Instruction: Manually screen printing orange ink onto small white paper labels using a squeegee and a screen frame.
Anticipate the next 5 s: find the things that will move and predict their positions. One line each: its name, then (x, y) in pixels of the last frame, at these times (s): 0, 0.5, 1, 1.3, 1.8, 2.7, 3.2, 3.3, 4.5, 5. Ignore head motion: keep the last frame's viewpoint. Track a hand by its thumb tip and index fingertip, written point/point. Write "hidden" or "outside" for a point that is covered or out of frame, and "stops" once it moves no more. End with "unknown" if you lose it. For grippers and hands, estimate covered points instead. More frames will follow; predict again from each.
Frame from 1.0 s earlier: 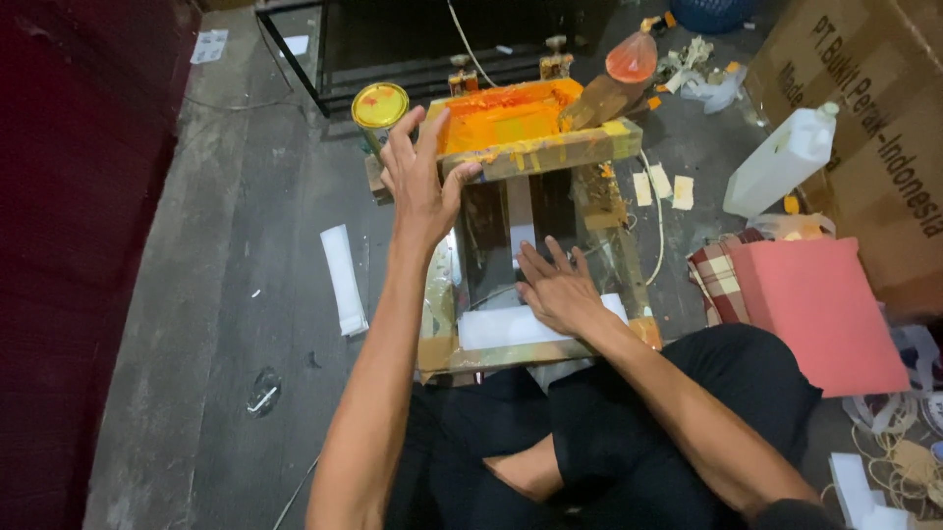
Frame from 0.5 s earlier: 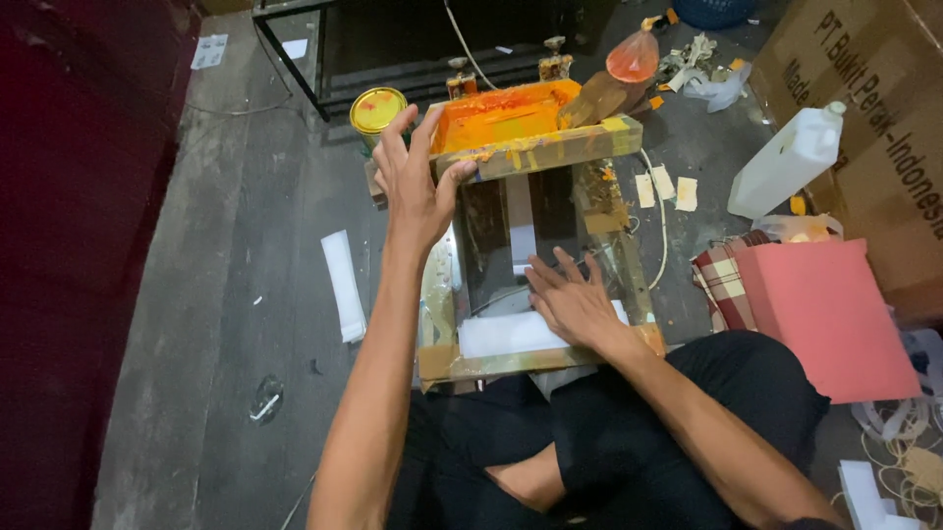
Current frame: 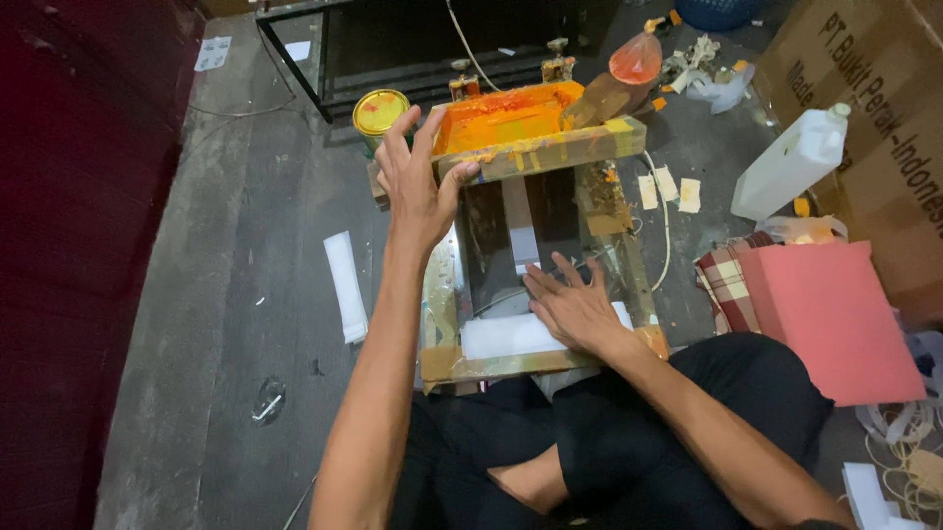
wooden screen frame with orange ink: (532, 128) (528, 131) (528, 131) (528, 132) (527, 130) (525, 162) (523, 186) (523, 182) (504, 177) (498, 180)
wooden squeegee: (595, 103) (595, 103) (595, 103) (595, 103) (595, 103) (595, 103) (595, 103) (595, 103) (489, 159) (493, 228)
left hand: (477, 158)/(444, 108) (473, 163)/(441, 113) (471, 162)/(440, 112) (469, 163)/(442, 113) (471, 164)/(440, 114) (483, 226)/(475, 206) (499, 282)/(489, 265) (501, 281)/(489, 262) (451, 201)/(432, 190) (446, 205)/(430, 192)
right hand: (533, 302)/(527, 281) (535, 300)/(529, 272) (538, 298)/(529, 271) (538, 292)/(528, 270) (540, 292)/(529, 270) (543, 338)/(547, 350) (555, 310)/(560, 321) (551, 304)/(559, 317) (511, 169)/(512, 170) (529, 248)/(532, 247)

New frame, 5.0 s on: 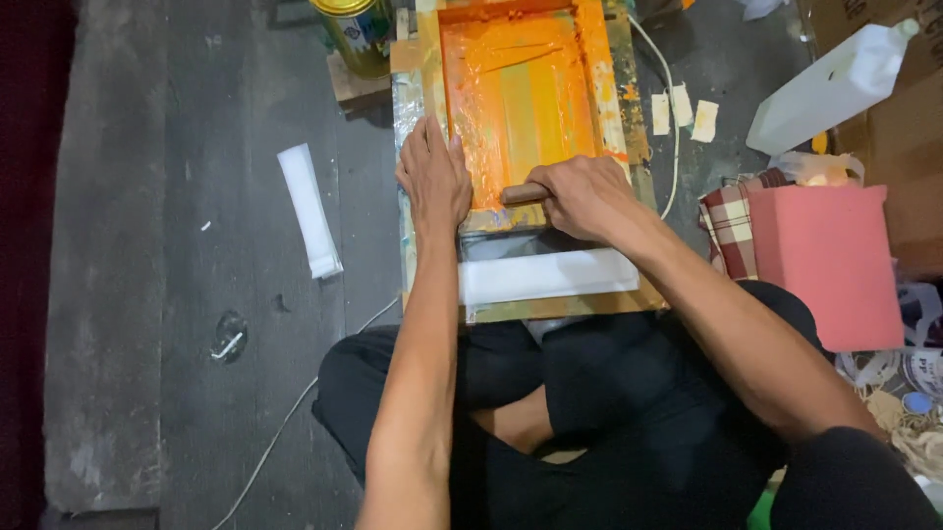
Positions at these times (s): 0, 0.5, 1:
wooden squeegee: (536, 196) (527, 77) (532, 170)
right hand: (556, 198)/(563, 200) (541, 88)/(538, 88) (553, 177)/(551, 178)

